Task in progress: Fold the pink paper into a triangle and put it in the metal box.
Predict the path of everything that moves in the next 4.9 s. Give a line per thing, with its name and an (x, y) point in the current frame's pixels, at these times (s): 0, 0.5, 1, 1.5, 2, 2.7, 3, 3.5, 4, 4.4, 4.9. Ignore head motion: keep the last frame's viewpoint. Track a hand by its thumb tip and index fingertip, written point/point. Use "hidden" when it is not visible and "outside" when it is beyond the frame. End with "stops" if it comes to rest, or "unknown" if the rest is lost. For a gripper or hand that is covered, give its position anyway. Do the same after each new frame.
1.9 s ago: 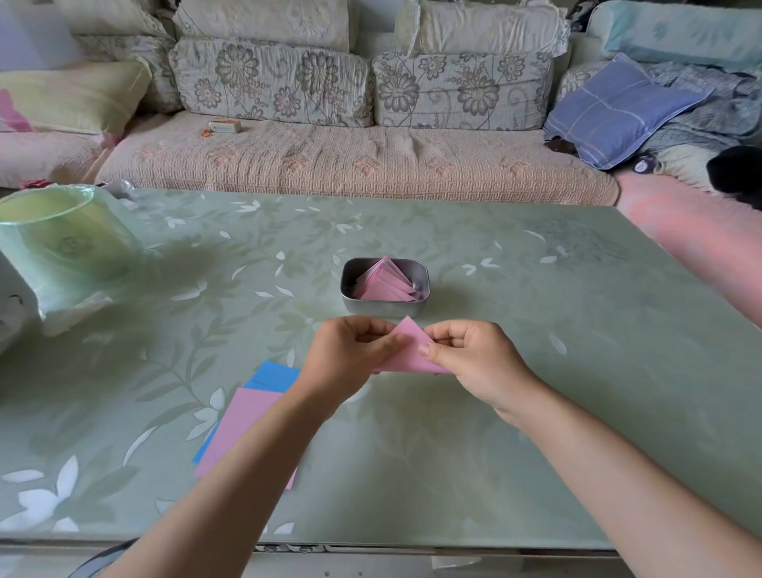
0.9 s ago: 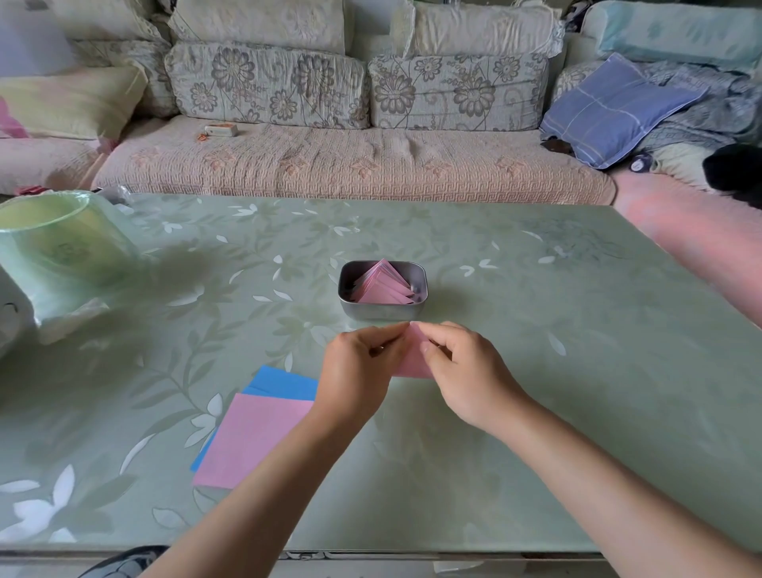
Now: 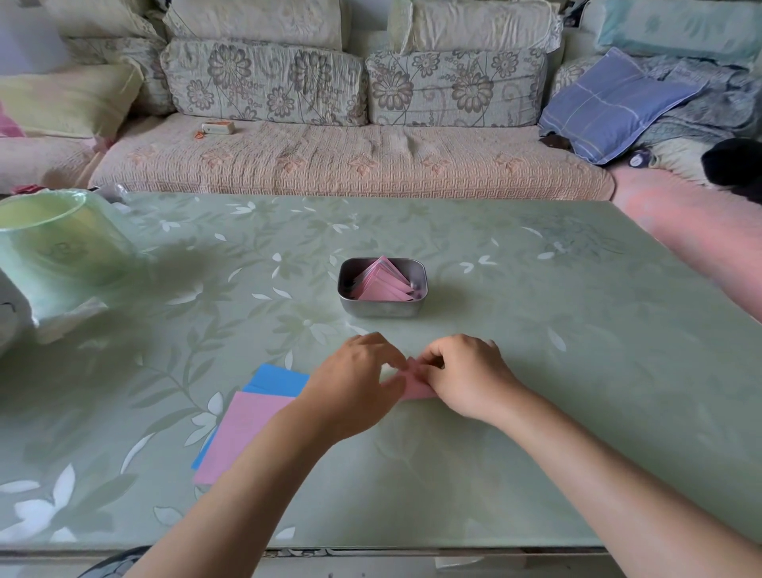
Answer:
pink paper sheet: (413, 383) (414, 385) (409, 385) (414, 381) (415, 388) (413, 391) (417, 390) (425, 387) (431, 388) (431, 389) (419, 381)
left hand: (405, 372)/(411, 363) (416, 389)/(419, 385) (428, 431)/(427, 392) (424, 440)/(425, 396) (412, 433)/(412, 403) (365, 429)/(352, 443) (409, 436)/(412, 393) (450, 443)/(439, 400) (444, 429)/(445, 391) (421, 402)/(427, 360) (427, 404)/(424, 335)
right hand: (412, 357)/(418, 372) (417, 362)/(404, 359) (419, 370)/(410, 374) (424, 388)/(415, 384) (441, 416)/(428, 413) (447, 418)/(426, 411) (442, 419)/(426, 410) (455, 419)/(443, 416) (489, 418)/(473, 408) (456, 403)/(454, 382) (437, 386)/(449, 388)

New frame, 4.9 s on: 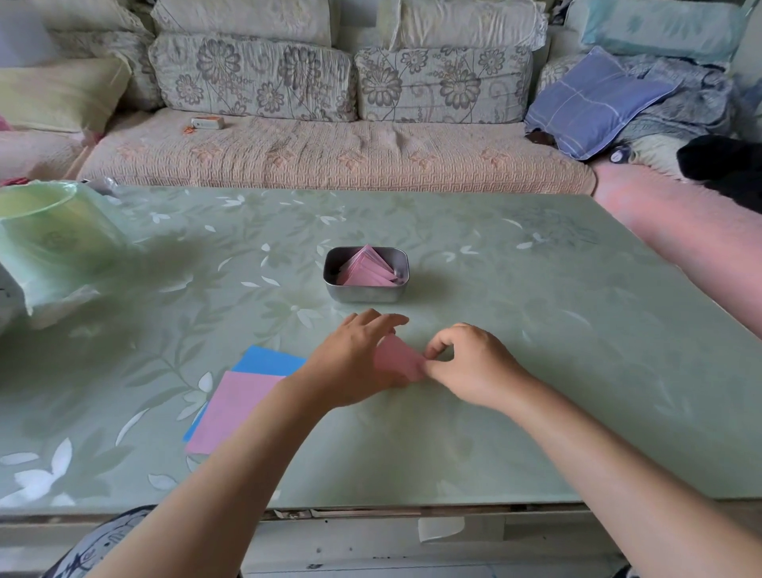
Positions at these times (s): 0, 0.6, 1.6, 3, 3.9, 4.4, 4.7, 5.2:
pink paper sheet: (399, 359) (415, 336) (406, 352) (401, 346) (411, 343) (373, 320) (382, 323) (389, 319)
left hand: (406, 380)/(404, 317) (391, 336)/(398, 329) (400, 337)/(403, 342) (389, 335)/(389, 340) (403, 337)/(399, 342) (361, 310)/(364, 318) (369, 312)/(374, 321) (379, 328)/(384, 319)
right hand: (416, 364)/(427, 365) (433, 329)/(427, 311) (410, 341)/(425, 346) (420, 334)/(419, 342) (418, 335)/(420, 343) (444, 317)/(446, 327) (426, 344)/(406, 303) (400, 336)/(401, 333)

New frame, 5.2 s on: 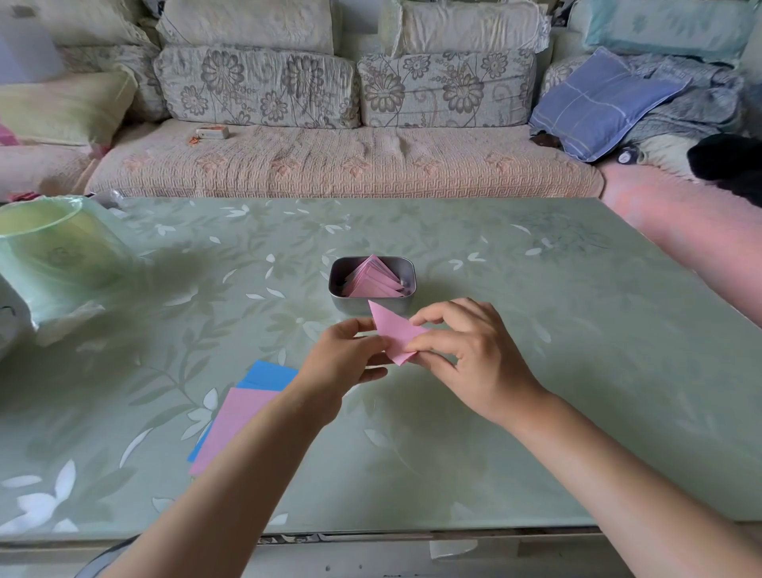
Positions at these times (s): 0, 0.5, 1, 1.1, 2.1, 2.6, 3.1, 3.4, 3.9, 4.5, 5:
pink paper sheet: (396, 333) (402, 340) (406, 349) (407, 349) (426, 363) (416, 384) (417, 390) (423, 390) (426, 388) (426, 385) (428, 382)
left hand: (386, 342)/(391, 332) (400, 352)/(417, 341) (407, 337)/(419, 349) (409, 338)/(417, 346) (410, 354)/(411, 346) (396, 369)/(401, 370) (400, 378)/(412, 381) (411, 381)/(431, 387) (412, 403)/(436, 392) (426, 399)/(449, 378) (414, 407)/(434, 396)
right hand: (408, 351)/(409, 348) (417, 348)/(421, 354) (415, 347)/(424, 332) (413, 343)/(419, 337) (428, 354)/(434, 361) (412, 370)/(429, 376) (407, 379)/(421, 364) (424, 380)/(432, 367) (426, 377)/(429, 364) (452, 362)/(438, 360) (439, 371)/(437, 360)

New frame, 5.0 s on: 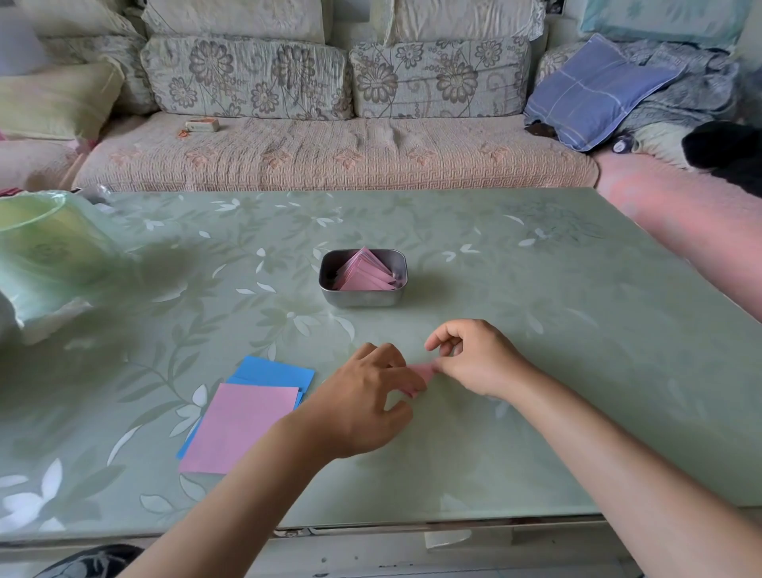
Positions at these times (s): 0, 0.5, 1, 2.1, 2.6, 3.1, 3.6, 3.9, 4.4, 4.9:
pink paper sheet: (419, 374) (414, 377) (419, 372) (407, 349) (407, 360) (410, 369) (400, 356) (384, 336) (391, 353) (387, 360)
left hand: (405, 400)/(425, 389) (401, 413)/(421, 401) (424, 385)/(412, 388) (412, 348)/(413, 346) (407, 336)/(408, 349) (405, 346)/(410, 357) (390, 338)/(400, 347) (364, 321)/(374, 329) (390, 338)/(398, 342) (374, 347)/(381, 352)
right hand: (431, 364)/(428, 352) (432, 363)/(428, 352) (454, 349)/(435, 351) (430, 332)/(426, 335) (421, 342)/(420, 348) (418, 343)/(420, 352) (428, 344)/(432, 352) (446, 337)/(449, 344) (411, 340)/(421, 353) (413, 342)/(419, 351)

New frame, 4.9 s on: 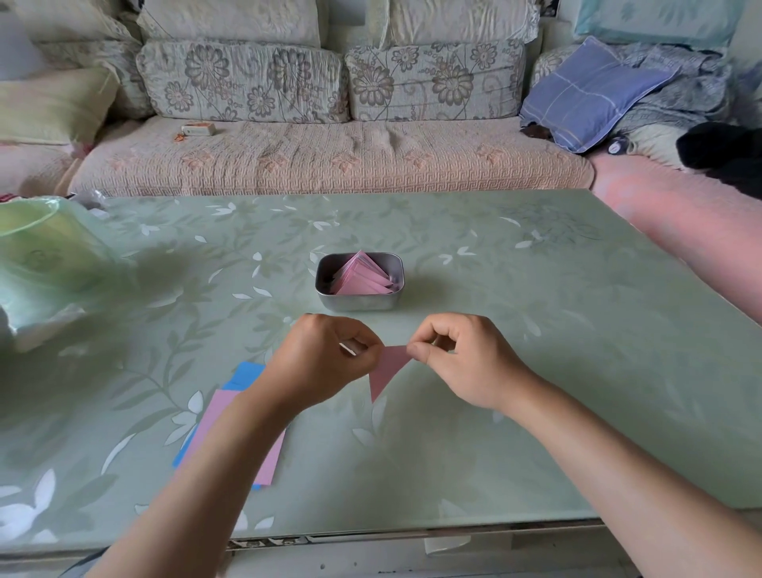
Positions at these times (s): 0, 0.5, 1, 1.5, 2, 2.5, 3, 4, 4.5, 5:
pink paper sheet: (385, 365) (389, 341) (404, 360) (413, 353) (419, 339) (408, 354) (391, 336) (346, 299) (357, 281) (354, 282)
left hand: (371, 352)/(378, 356) (379, 322)/(382, 323) (399, 341)/(400, 347) (391, 350)/(396, 358) (370, 346)/(378, 352) (407, 335)/(406, 348) (377, 324)/(386, 327) (327, 301)/(326, 309) (331, 312)/(314, 282) (337, 314)/(319, 286)
right hand: (410, 346)/(416, 356) (422, 329)/(422, 337) (408, 336)/(408, 339) (423, 330)/(422, 338) (432, 316)/(432, 325) (410, 333)/(409, 341) (417, 332)/(419, 341) (359, 292)/(360, 294) (368, 281)/(366, 283) (371, 288)/(375, 288)

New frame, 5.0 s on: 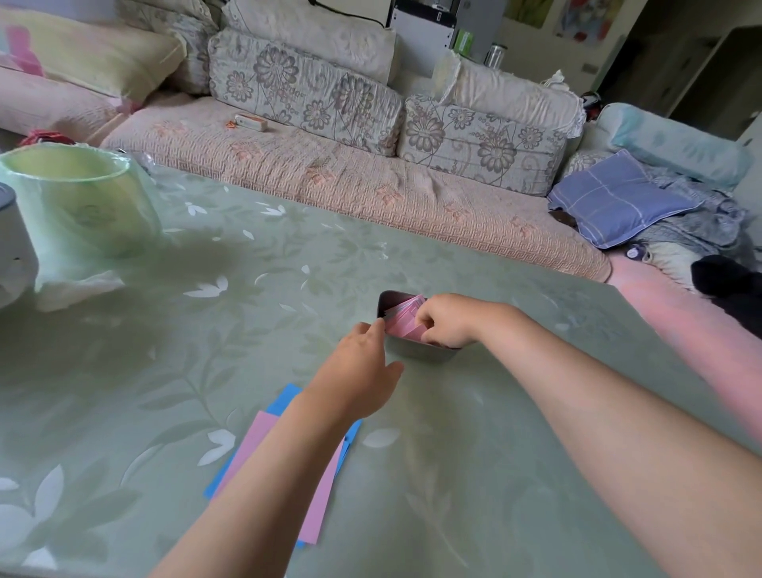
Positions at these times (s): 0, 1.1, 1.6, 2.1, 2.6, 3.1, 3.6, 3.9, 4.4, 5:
pink paper sheet: (282, 473) (282, 473) (283, 488) (296, 464) (397, 422) (437, 408) (471, 416) (467, 411) (477, 407) (479, 405)
left hand: (400, 358)/(382, 322) (340, 374)/(335, 327) (295, 510)/(296, 404) (298, 439)/(292, 376) (372, 371)/(372, 371) (414, 366)/(402, 381) (463, 389)/(445, 402) (447, 405)/(447, 397) (471, 424)/(469, 387) (452, 397)/(463, 367)
right hand: (426, 336)/(434, 338) (379, 363)/(378, 355) (304, 478)/(315, 422) (324, 419)/(333, 407) (453, 418)/(428, 359) (449, 429)/(445, 424) (454, 409)/(466, 424) (453, 411)/(463, 410) (464, 396)/(468, 390) (468, 393)/(460, 395)

